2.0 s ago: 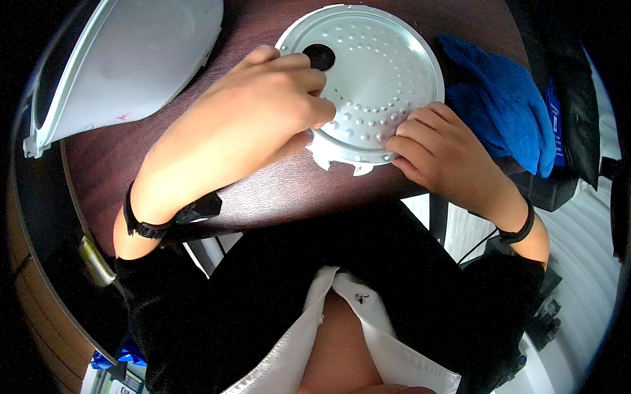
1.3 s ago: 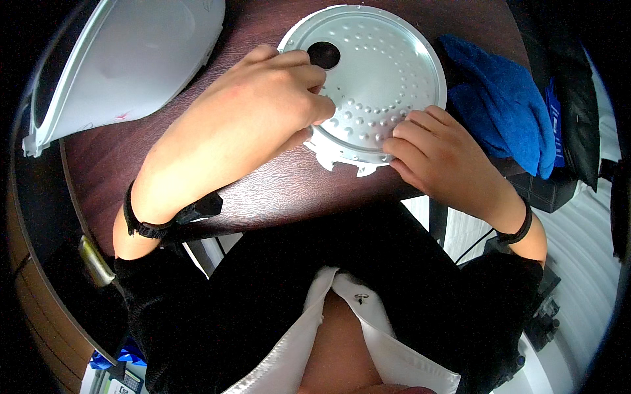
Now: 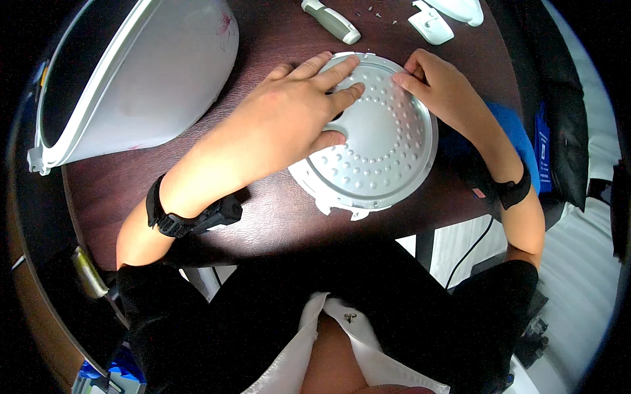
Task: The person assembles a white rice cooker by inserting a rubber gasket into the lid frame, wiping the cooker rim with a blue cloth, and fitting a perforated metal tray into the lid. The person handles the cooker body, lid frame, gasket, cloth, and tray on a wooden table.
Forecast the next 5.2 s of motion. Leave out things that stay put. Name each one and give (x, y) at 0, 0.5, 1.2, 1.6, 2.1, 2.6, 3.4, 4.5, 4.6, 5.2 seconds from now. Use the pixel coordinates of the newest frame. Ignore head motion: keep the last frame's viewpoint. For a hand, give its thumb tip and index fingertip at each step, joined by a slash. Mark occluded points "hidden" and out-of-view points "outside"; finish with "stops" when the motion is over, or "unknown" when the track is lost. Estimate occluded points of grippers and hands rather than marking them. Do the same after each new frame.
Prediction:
round dimpled metal tray: (366, 128) (365, 132) (394, 146) (399, 154) (416, 175) (417, 174) (394, 131) (385, 135) (383, 136) (457, 111)
white plastic lid frame ring: (362, 134) (360, 136) (396, 119) (402, 118) (417, 130) (416, 125) (388, 106) (368, 120) (365, 124) (349, 123)
left hand: (332, 129)/(358, 86) (343, 79)/(336, 39) (386, 112)/(385, 63) (377, 132)/(374, 67) (367, 188)/(383, 96) (358, 178)/(369, 89) (354, 104)/(347, 45) (331, 49)/(351, 64) (336, 49)/(353, 66) (320, 48)/(322, 68)
right hand: (394, 79)/(410, 74) (403, 79)/(407, 72) (460, 113)/(465, 69) (466, 131)/(471, 72) (446, 182)/(503, 120) (454, 184)/(506, 104) (454, 87)/(461, 67) (444, 65)/(449, 48) (437, 66)/(444, 53) (521, 67)/(508, 52)

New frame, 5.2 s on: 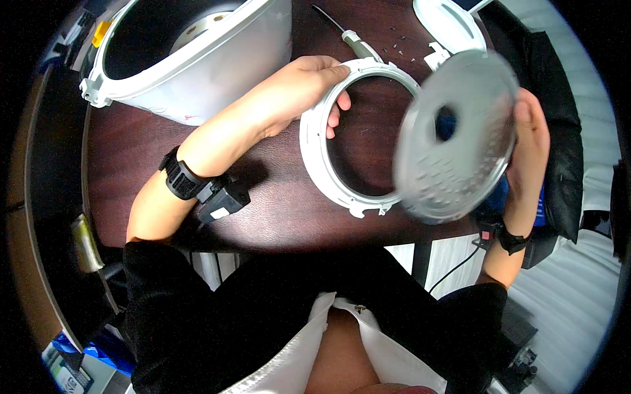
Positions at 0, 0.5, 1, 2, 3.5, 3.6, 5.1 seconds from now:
round dimpled metal tray: (456, 137) (429, 150) (387, 140) (380, 139) (388, 143) (386, 143) (373, 143)
white plastic lid frame ring: (367, 136) (373, 130) (384, 133) (382, 123) (394, 126) (392, 126) (366, 139)
left hand: (353, 70)/(351, 87) (346, 47)/(349, 89) (364, 91)/(368, 75) (329, 107)/(333, 69) (355, 118)/(352, 74) (356, 118)/(353, 74) (352, 89)/(343, 84)
right hand: (514, 102)/(506, 89) (456, 186)/(447, 168) (419, 195)/(408, 186) (445, 163)/(454, 166) (461, 163)/(459, 166) (459, 163)/(457, 167) (432, 109)/(418, 123)

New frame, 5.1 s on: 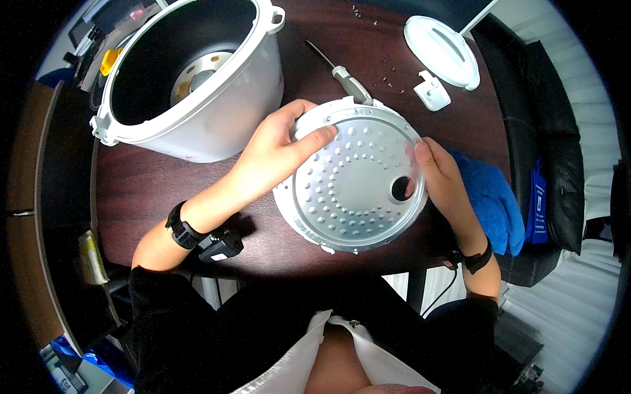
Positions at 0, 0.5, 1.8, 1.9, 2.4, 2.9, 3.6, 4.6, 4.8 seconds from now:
round dimpled metal tray: (359, 179) (352, 186) (342, 201) (341, 200) (340, 200) (338, 200) (341, 199) (341, 200) (329, 188)
white plastic lid frame ring: (352, 175) (345, 185) (340, 203) (338, 202) (339, 201) (336, 201) (338, 201) (339, 203) (327, 192)
left hand: (335, 130)/(329, 123) (334, 129)/(323, 139) (312, 154)/(325, 137) (311, 153)/(324, 136) (291, 220)/(333, 165) (289, 226)/(336, 171) (294, 238)/(334, 214) (287, 244)/(302, 234) (264, 217)/(275, 209)
right hand: (416, 142)/(405, 155) (403, 149)/(400, 168) (397, 196)/(410, 201) (397, 194)/(410, 198) (371, 247)/(375, 222) (370, 244)/(374, 191) (377, 186)/(384, 146) (378, 167)/(369, 139) (389, 156)/(386, 125)

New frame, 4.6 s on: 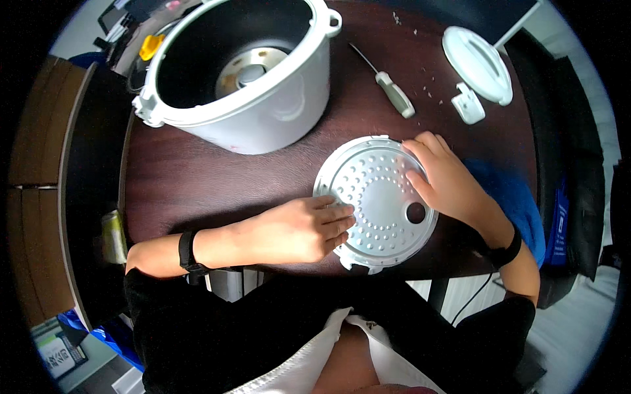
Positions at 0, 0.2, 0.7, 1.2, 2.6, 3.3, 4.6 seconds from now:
round dimpled metal tray: (378, 202) (367, 190) stops
white plastic lid frame ring: (376, 205) (365, 193) stops
white lid cover with handle: (477, 65) (477, 65) (478, 64) (508, 75) (351, 198) (365, 192) (514, 116)
left hand: (322, 241)/(337, 232) (302, 213)/(314, 205) (301, 216)/(310, 207) (303, 215)/(303, 211) (290, 224)/(307, 206) (287, 220)/(301, 209) (339, 226)/(379, 201)
right hand: (414, 173)/(407, 146) (425, 164)/(424, 134) (483, 60)/(490, 50) (521, 60)/(523, 68) (390, 181)/(395, 186) (408, 179)/(407, 183) (527, 102)/(525, 107)

